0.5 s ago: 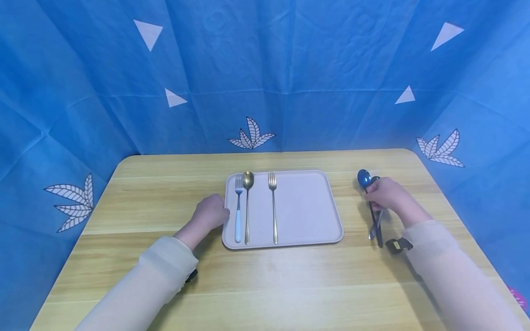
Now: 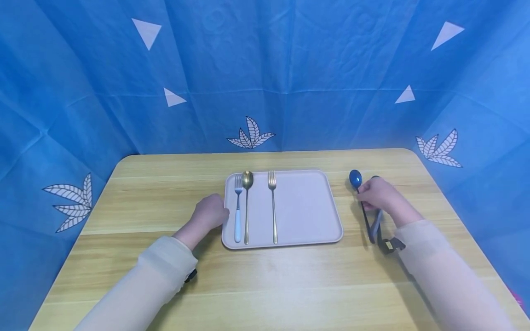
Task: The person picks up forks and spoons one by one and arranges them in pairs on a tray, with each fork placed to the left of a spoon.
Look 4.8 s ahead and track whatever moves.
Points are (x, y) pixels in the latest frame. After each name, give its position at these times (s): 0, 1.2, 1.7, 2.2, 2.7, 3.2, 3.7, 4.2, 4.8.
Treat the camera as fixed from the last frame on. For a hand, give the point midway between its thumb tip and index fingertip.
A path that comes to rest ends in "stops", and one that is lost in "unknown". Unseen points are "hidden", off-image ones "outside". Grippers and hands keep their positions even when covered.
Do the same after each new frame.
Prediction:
blue metal spoon: (363, 203) (344, 202) (335, 201) (330, 200) (322, 201) (315, 200) (306, 201) (300, 202) (295, 202)
right hand: (355, 197) (337, 196) (328, 195) (323, 194) (315, 194) (308, 195) (300, 196) (293, 196) (291, 197)

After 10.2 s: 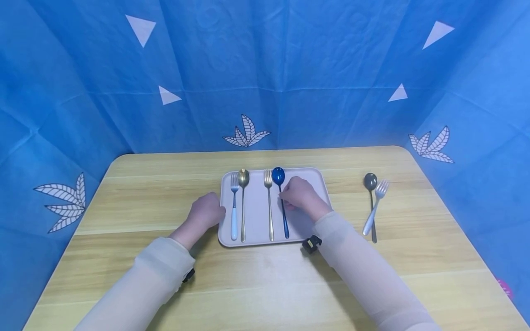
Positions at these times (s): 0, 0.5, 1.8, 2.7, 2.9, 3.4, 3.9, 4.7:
right hand: (280, 199) (292, 200) (312, 196) (334, 191) (339, 192) (355, 194) (363, 195) (373, 198)

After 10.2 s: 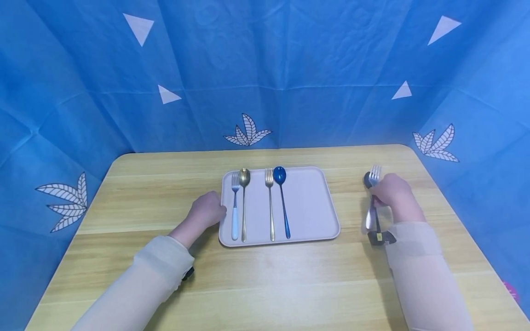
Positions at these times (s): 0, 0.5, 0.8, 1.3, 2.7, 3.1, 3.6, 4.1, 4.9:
silver fork: hidden (366, 194) (361, 193) (352, 193) (329, 197) (323, 198) (317, 201) (312, 202) (310, 202)

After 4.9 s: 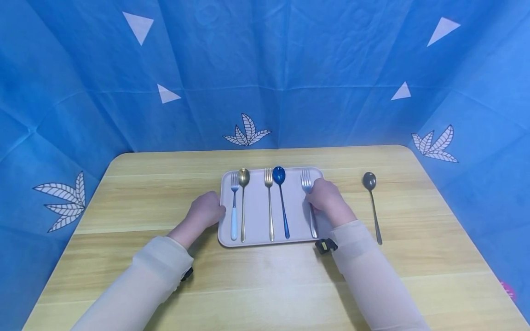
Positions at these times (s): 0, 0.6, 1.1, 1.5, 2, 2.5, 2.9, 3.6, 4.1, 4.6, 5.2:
right hand: (307, 198) (307, 198) (306, 199) (306, 199) (306, 201) (305, 199) (305, 199) (304, 199) (306, 200) (315, 195) (334, 193)

